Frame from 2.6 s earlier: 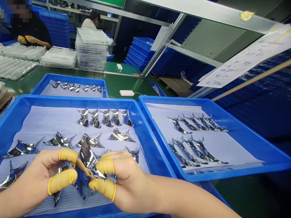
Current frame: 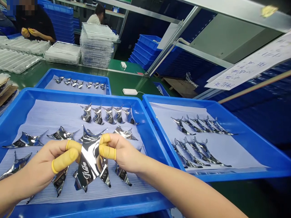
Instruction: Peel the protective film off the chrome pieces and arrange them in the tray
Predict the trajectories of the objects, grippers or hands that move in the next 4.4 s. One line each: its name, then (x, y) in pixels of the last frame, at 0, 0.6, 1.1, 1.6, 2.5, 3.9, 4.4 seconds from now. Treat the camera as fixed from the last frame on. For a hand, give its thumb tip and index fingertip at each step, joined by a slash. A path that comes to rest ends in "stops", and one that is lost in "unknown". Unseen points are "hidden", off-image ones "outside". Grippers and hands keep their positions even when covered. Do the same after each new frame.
curved chrome piece: (90, 159) (93, 159) (90, 158) (88, 157) (75, 117) (76, 113) (76, 113)
curved chrome piece: (26, 140) (26, 140) (26, 140) (26, 140) (29, 142) (76, 189) (84, 176)
left hand: (80, 151)/(85, 163) (85, 152)/(92, 155) (84, 170)/(76, 176) (79, 162)/(78, 163) (32, 135)/(35, 136) (76, 148)/(83, 144) (74, 152)/(84, 147)
right hand: (97, 152)/(99, 152) (99, 155)/(91, 153) (90, 162)/(95, 155) (92, 159)/(95, 158) (67, 111)/(72, 109) (85, 194)/(85, 202) (86, 187)/(89, 205)

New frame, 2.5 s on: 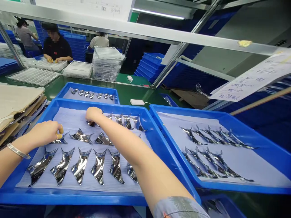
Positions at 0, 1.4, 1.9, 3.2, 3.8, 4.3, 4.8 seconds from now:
curved chrome piece: (59, 139) (112, 159) (115, 155) (120, 146) (121, 145) (119, 143) (115, 147)
left hand: (59, 134)/(60, 136) (106, 138)/(108, 138) (102, 143)/(108, 141) (109, 147)/(115, 151) (108, 154)/(102, 168) (96, 156)/(109, 153) (107, 145)/(106, 157)
right hand: (85, 117)/(88, 115) (113, 172)/(113, 178) (114, 165)/(117, 178) (126, 150)/(125, 157) (128, 140)/(126, 147) (116, 140)/(116, 144) (119, 139)/(118, 146)

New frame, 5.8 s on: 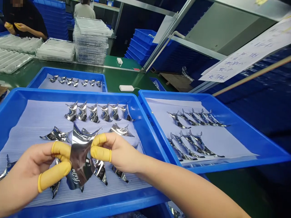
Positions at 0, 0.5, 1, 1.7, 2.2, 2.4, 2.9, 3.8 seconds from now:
curved chrome piece: (80, 157) (80, 161) (47, 113) (52, 112) stops
curved chrome piece: (56, 135) (56, 135) (56, 135) (66, 136) (62, 130) (59, 127) (74, 170) (85, 164)
left hand: (71, 168)/(77, 160) (68, 185)/(74, 177) (53, 117)/(49, 120) (62, 140)/(65, 138) (66, 132)/(62, 135) (47, 118)/(51, 117) (66, 138)/(69, 143) (78, 163)/(85, 165)
right hand: (86, 158)/(91, 155) (79, 160)/(86, 161) (87, 143)/(83, 140) (86, 149)/(83, 148) (87, 150)/(82, 149) (89, 148)/(83, 145) (72, 199)/(79, 195) (75, 204)/(92, 188)

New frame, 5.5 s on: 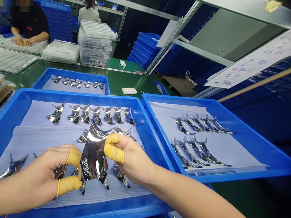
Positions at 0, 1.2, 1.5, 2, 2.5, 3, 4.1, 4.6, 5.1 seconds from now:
curved chrome piece: (95, 153) outside outside outside outside outside outside hidden hidden
curved chrome piece: (84, 137) (84, 137) (84, 137) (84, 137) (84, 137) (103, 143) (74, 180) (85, 170) (84, 180)
right hand: (102, 149)/(104, 151) (83, 146)/(86, 138) (86, 140)/(86, 136) (86, 141)/(87, 137) (96, 132)/(96, 128) (103, 129)/(102, 124) (77, 195)/(83, 203) (85, 181)/(89, 189) (86, 183)/(87, 186)

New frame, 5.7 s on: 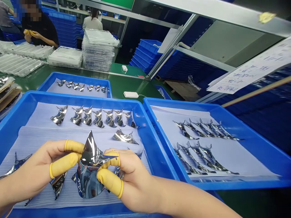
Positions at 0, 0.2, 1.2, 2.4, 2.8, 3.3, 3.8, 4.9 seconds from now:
curved chrome piece: (91, 167) (93, 164) (96, 155) (89, 162) (92, 159) (92, 160) (89, 161) (48, 107)
left hand: (79, 157)/(88, 146) (79, 157)/(91, 149) (83, 164)/(92, 164) (84, 156)/(84, 169) (87, 158)/(84, 169) (87, 158)/(89, 163) (80, 180)/(84, 182) (50, 114)/(44, 114)
right hand: (98, 173)/(99, 182) (101, 171)/(102, 182) (106, 151)/(107, 154) (91, 152)/(98, 156) (97, 154)/(97, 156) (101, 156)/(97, 159) (91, 161)/(91, 159) (107, 129)/(101, 125)

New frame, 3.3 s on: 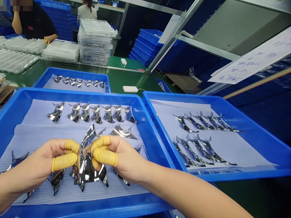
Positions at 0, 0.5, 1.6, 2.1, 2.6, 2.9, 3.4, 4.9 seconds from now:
curved chrome piece: (87, 157) (85, 158) (43, 104) (40, 111) stops
curved chrome piece: (123, 132) (123, 132) hidden (119, 131) (122, 130) (120, 124) (80, 197) (82, 169)
left hand: (82, 156)/(85, 160) (76, 177)/(79, 179) (46, 111)/(40, 111) (59, 133)/(60, 130) (74, 155)/(77, 152) (73, 153)/(77, 147) (88, 168)/(83, 174) (79, 168)/(83, 173)
right hand: (94, 153)/(92, 156) (85, 159)/(87, 155) (104, 125)/(98, 121) (121, 137)/(122, 131) (125, 132)/(126, 128) (129, 123)/(126, 115) (89, 147)/(77, 133) (79, 189)/(88, 184)

